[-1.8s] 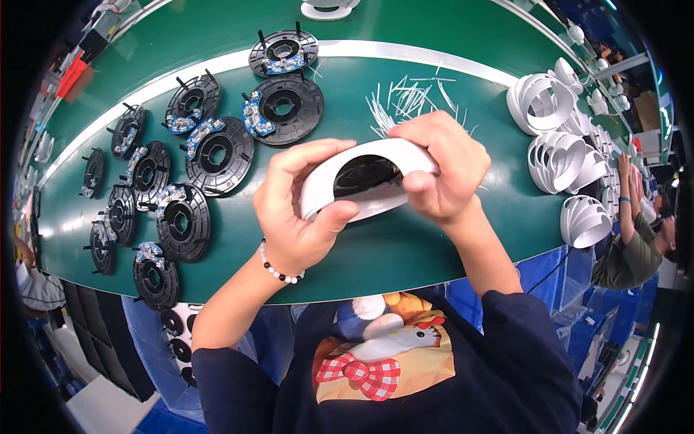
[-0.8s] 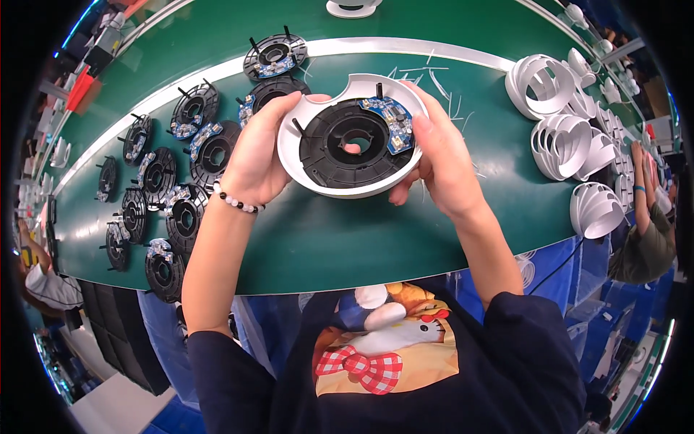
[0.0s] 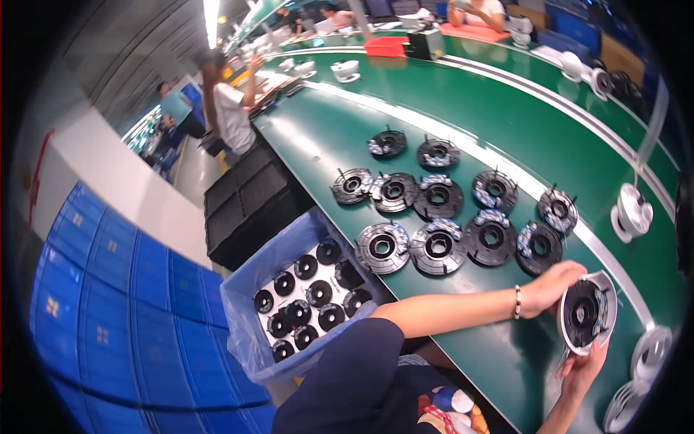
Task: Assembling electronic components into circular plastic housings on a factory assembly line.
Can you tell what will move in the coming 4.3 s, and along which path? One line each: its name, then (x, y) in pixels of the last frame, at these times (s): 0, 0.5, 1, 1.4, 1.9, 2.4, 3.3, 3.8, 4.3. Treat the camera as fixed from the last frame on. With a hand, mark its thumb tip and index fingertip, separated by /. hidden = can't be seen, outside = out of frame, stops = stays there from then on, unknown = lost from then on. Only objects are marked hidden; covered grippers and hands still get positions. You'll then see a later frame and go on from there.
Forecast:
white housing with black circuit disc: (587, 312) (597, 212) (631, 217) (633, 227) stops
black disc with blue circuit board: (557, 209) (557, 209) (557, 209) (557, 209) (551, 200) (569, 248) (552, 265) (549, 300) (546, 302)
white plastic ring housing: hidden hidden hidden hidden hidden (511, 356) (572, 324) (543, 306) (536, 305)
left hand: (579, 270)/(585, 272) (574, 192)/(581, 205) (564, 149)/(568, 159) (565, 167)/(557, 161) (544, 184)/(543, 175) (557, 215)/(560, 212) (545, 239)/(551, 235) (546, 249)/(572, 272) (542, 241)/(572, 275)
right hand: (599, 340)/(601, 322) (616, 371)/(634, 350) unknown

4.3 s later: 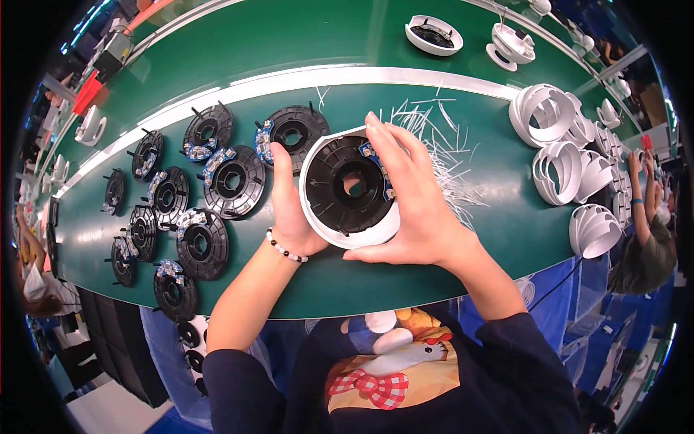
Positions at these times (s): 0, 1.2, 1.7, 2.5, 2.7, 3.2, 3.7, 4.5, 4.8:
black disc with blue circuit board: (351, 187) (340, 40) (379, 42) stops
white plastic ring housing: (351, 191) (342, 45) (379, 45) stops
black disc with blue circuit board: (293, 136) (293, 136) (293, 136) (351, 195) (337, 180) (335, 170) (323, 129) (353, 150) (349, 179)
white plastic ring housing: hidden hidden hidden hidden hidden (575, 162) (395, 230) (394, 156) (361, 179)
left hand: (279, 140)/(356, 135) (288, 149)/(367, 159) (333, 171)/(378, 186) (337, 172)/(342, 160) (296, 151)/(330, 146) (295, 151)/(320, 144) (320, 158)/(294, 121) (364, 185)/(323, 132) (272, 146)/(355, 142)
right hand: (359, 246)/(370, 130) (355, 64)/(337, 47) (306, 93)/(291, 68) (353, 172)/(330, 142) (539, 104)/(533, 89) (593, 143)/(593, 137) (429, 206)/(431, 189) (373, 204)/(438, 112) (346, 239)/(400, 117)

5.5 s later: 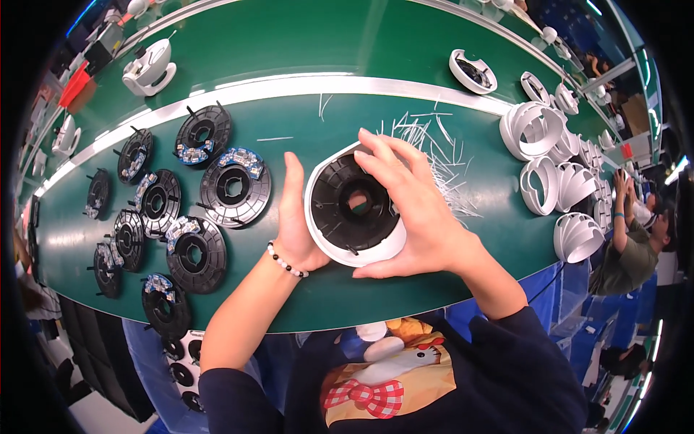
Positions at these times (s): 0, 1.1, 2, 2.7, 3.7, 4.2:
black disc with blue circuit board: (356, 202) (337, 177) (481, 67) stops
white plastic ring housing: (357, 205) (340, 174) (481, 68) stops
black disc with blue circuit board: (235, 188) (235, 188) (235, 188) (235, 188) (312, 194) (360, 187)
white plastic ring housing: (539, 184) (539, 184) (539, 184) (539, 168) (376, 252) (379, 184)
left hand: (276, 153)/(363, 151) (278, 146)/(320, 135) (317, 168)/(352, 166) (209, 165)/(206, 142) (294, 189)/(280, 159) (314, 173)/(362, 159)
right hand: (368, 261)/(364, 152) (356, 212)/(346, 201) (553, 144)/(550, 135) (570, 157)/(572, 149) (391, 293)/(373, 205) (366, 227)/(408, 145)

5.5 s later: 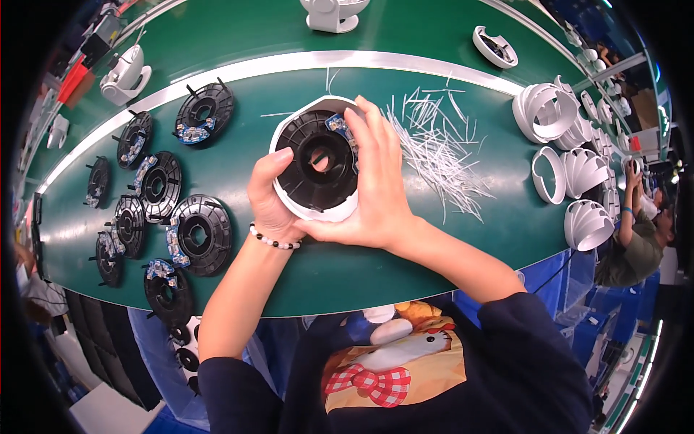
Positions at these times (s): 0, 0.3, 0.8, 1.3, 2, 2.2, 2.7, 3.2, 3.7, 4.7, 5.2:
black disc with blue circuit board: (320, 159) (305, 153) (281, 24) (322, 21) stops
white plastic ring housing: (322, 162) (308, 152) (283, 26) (322, 23) stops
black disc with blue circuit board: (204, 114) (204, 114) (204, 114) (200, 120) (403, 160) (339, 152) (345, 127) (299, 114) (302, 115) (351, 172) (345, 180)
white plastic ring housing: (549, 175) (549, 175) (549, 175) (549, 175) (549, 175) (552, 175) (565, 177) (369, 222) (366, 236) (369, 171) (355, 181)
left hand: (280, 148)/(318, 120) (256, 130)/(295, 119) (276, 129)/(328, 126) (276, 131)/(329, 130) (342, 142)/(364, 145) (297, 151)/(311, 139) (324, 148)/(312, 120) (305, 146)/(277, 113) (311, 150)/(281, 112) (298, 136)/(350, 131) (309, 141)/(358, 138)
right hand: (308, 218)/(353, 110) (325, 194)/(306, 157) (287, 34)/(278, 29) (206, 111)/(220, 84) (388, 137)/(377, 107) (511, 144)/(517, 124) (541, 177)/(548, 183) (344, 260)/(366, 197) (369, 289)/(368, 193) (368, 233)/(404, 112) (352, 244)/(368, 137)

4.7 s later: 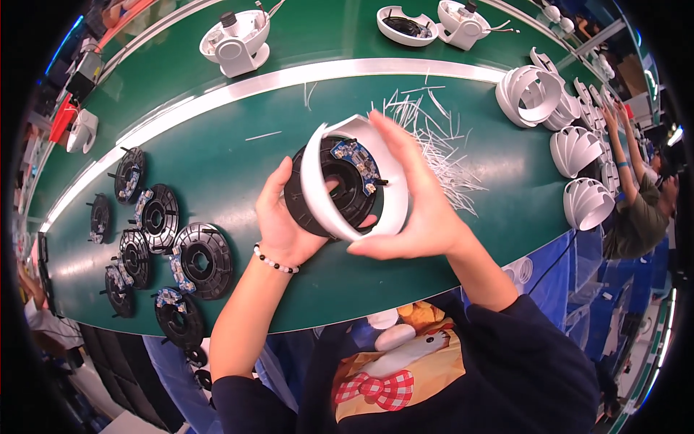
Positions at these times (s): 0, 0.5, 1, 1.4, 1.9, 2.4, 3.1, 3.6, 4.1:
black disc with blue circuit board: (332, 187) (326, 196) (325, 197) (324, 201) (297, 183) (284, 176) (329, 161) (325, 169) (335, 180)
white plastic ring housing: (355, 180) (341, 193) (334, 195) (329, 198) (302, 178) (294, 171) (331, 154) (334, 172) (336, 175)
left hand: (280, 157)/(331, 144) (292, 160)/(338, 151) (277, 155)/(334, 150) (253, 155)/(334, 147) (248, 164)/(288, 142) (248, 149)/(294, 139) (278, 147)/(321, 169) (290, 155)/(326, 161) (297, 160)/(335, 162)
right hand: (359, 243)/(380, 118) (347, 254)/(346, 149) (352, 245)/(325, 154) (351, 250)/(320, 143) (331, 239)/(307, 156) (337, 191)/(314, 187) (370, 183)/(351, 177) (350, 187)/(343, 162) (331, 199)/(340, 156)

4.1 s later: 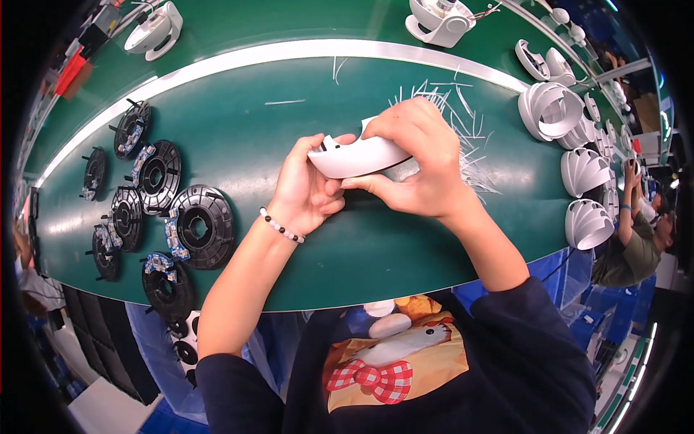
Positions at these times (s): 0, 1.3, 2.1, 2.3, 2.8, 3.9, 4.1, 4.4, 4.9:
black disc with blue circuit board: (363, 157) (385, 4) stops
white plastic ring housing: (363, 153) (386, 6) stops
black disc with blue circuit board: (200, 227) (200, 227) (200, 227) (203, 218) (286, 206) (329, 137) (331, 135) (371, 157) (349, 172)
white plastic ring housing: hidden hidden (525, 161) (421, 227) (390, 257) (388, 245) (431, 185) (403, 158) (392, 161)
left hand: (319, 132)/(357, 141) (287, 117)/(289, 97) (220, 166)/(220, 135) (235, 215)/(226, 193) (278, 206)/(273, 164) (330, 122)/(322, 112) (328, 128)/(320, 111) (334, 154)/(386, 121) (320, 121)/(374, 124)
right hand: (354, 177)/(373, 134) (536, 54)/(540, 38) (550, 129)/(549, 116) (453, 184)/(449, 173) (420, 219)/(420, 208) (392, 288)/(404, 200) (415, 242)/(479, 139) (386, 214)/(450, 116) (396, 237)/(423, 109)

